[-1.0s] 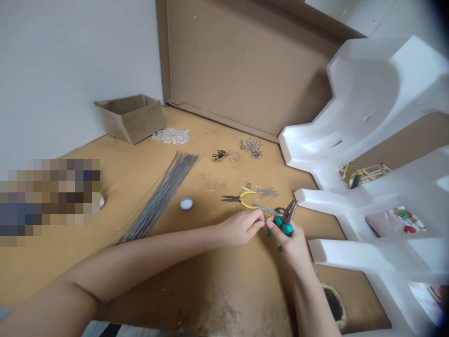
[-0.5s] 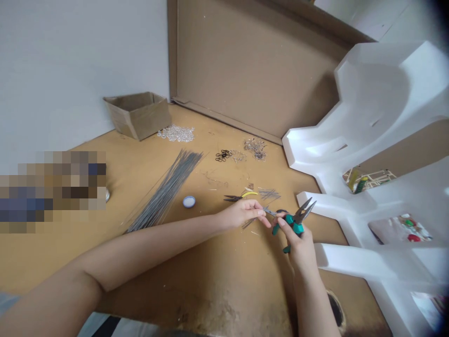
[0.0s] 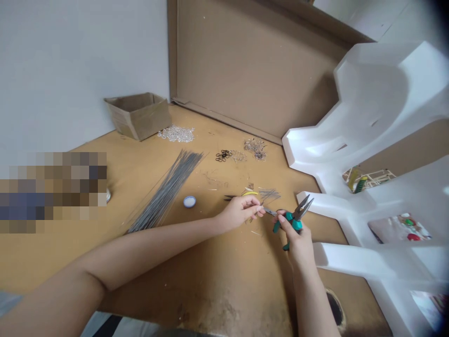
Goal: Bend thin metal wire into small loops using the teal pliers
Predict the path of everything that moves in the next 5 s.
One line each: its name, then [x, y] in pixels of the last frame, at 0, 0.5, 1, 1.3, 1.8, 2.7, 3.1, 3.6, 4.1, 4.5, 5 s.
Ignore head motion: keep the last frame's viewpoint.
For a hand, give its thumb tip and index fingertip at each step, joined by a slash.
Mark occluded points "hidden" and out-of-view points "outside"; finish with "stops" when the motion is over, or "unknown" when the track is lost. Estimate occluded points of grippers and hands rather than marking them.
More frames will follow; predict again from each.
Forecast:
teal-handled pliers: [294, 222] [284, 219] [294, 224] [288, 224] [285, 227] [282, 223] [281, 221] [275, 212] [278, 214] [280, 215] [276, 211]
small bunch of short thin wires: [257, 211] [260, 219] [258, 217] [259, 222] [257, 226] [255, 229] [255, 227] [257, 213] [249, 220] [250, 221] [248, 215]
left hand: [261, 208]/[260, 209] [261, 216]/[258, 217] [268, 212]/[265, 213] [274, 217]/[269, 216] [271, 223]/[272, 223] [267, 225]/[273, 230] [267, 221]/[269, 228] [265, 210]/[263, 220] [267, 210]/[268, 219] [265, 212]/[267, 221] [263, 206]/[265, 216]
right hand: [281, 217]/[279, 213] [271, 221]/[272, 213] [280, 228]/[277, 226] [283, 237]/[276, 231] [284, 243]/[276, 240] [282, 236]/[276, 237] [280, 229]/[277, 230] [272, 223]/[267, 222] [275, 226]/[272, 227] [278, 225]/[277, 227] [270, 222]/[266, 220]

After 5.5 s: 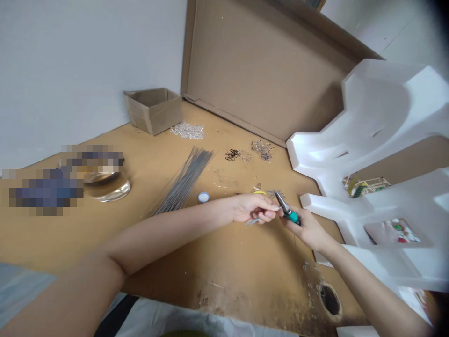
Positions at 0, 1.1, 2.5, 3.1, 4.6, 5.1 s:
teal-handled pliers: [290, 213] [286, 214] [281, 217] stops
small bunch of short thin wires: [263, 216] [274, 208] [271, 211] [264, 213] stops
left hand: [281, 210]/[280, 216] [279, 207]/[274, 218] [276, 210]/[276, 217] [277, 213]/[274, 220] [273, 212]/[271, 217] [272, 212]/[272, 217]
right hand: [286, 222]/[283, 221] [284, 222]/[282, 225] [271, 218]/[267, 218] [270, 221]/[271, 226] [269, 220]/[267, 220] [270, 220]/[268, 221]

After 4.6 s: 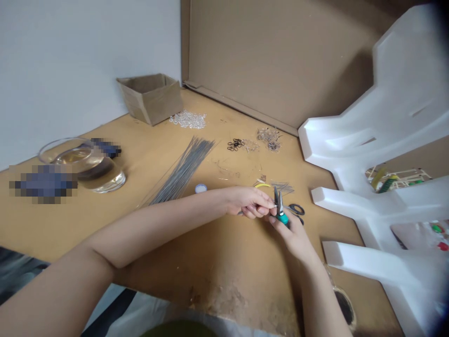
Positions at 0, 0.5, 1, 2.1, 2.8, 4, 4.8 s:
small bunch of short thin wires: [261, 209] [261, 209] [262, 207] [267, 206] [267, 202] [265, 208] [265, 205]

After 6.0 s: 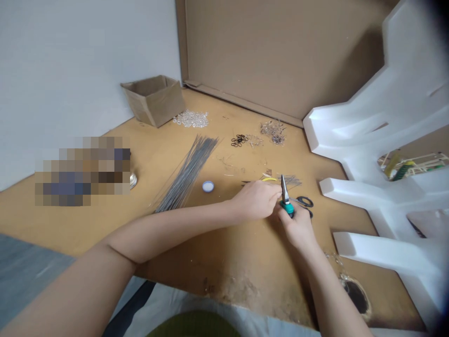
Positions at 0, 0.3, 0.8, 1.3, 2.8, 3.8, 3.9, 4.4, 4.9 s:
right hand: [280, 209]/[281, 215] [276, 203]/[277, 211] [277, 206]/[275, 210] [278, 208]/[276, 208] [276, 205]/[277, 210] [274, 204]/[277, 212] [276, 204]/[278, 210] [275, 204]/[278, 212] [278, 207]/[275, 207]

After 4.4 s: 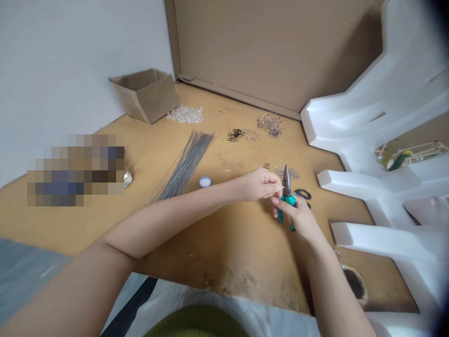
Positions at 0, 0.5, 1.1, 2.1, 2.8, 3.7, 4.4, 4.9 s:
teal-handled pliers: [287, 197] [287, 198] [287, 197] [308, 199] [309, 196] [298, 192] [304, 196] [311, 194]
small bunch of short thin wires: [279, 189] [278, 189] [277, 190] [271, 196] [271, 181] [276, 184] [282, 195] [284, 199]
left hand: [281, 189]/[279, 198] [283, 189]/[281, 198] [278, 190]/[281, 199] [288, 190]/[285, 198] [280, 179]/[285, 183] [280, 186]/[282, 191] [282, 198]/[276, 207] [287, 200]/[288, 208]
right hand: [273, 197]/[276, 205] [276, 200]/[273, 200] [275, 197]/[278, 203] [291, 200]/[287, 185] [294, 197]/[294, 178] [289, 195]/[289, 189] [290, 194]/[289, 197] [295, 193]/[291, 197]

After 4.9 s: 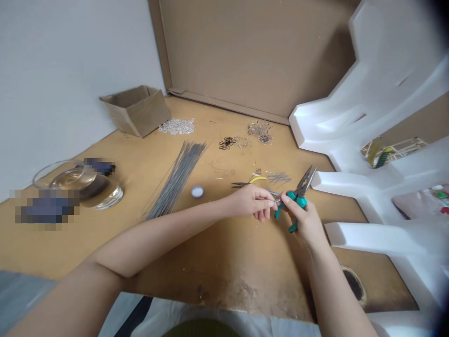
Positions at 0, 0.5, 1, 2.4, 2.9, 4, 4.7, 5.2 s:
teal-handled pliers: [297, 197] [308, 195] [268, 215] [256, 220] [258, 218] [252, 215] stops
small bunch of short thin wires: [273, 203] [262, 192] [250, 168] [279, 177] [274, 165] stops
left hand: [275, 204]/[278, 212] [266, 191]/[269, 195] [263, 158]/[259, 163] [279, 174]/[278, 175] [281, 162]/[279, 155] [188, 171]/[188, 170] [182, 172]/[182, 175] [166, 175]/[164, 176]
right hand: [283, 197]/[279, 201] [295, 192]/[291, 193] [267, 220]/[263, 214] [262, 229]/[259, 220] [262, 225]/[259, 216] [250, 214]/[252, 203] [248, 218]/[250, 206] [262, 209]/[262, 200]

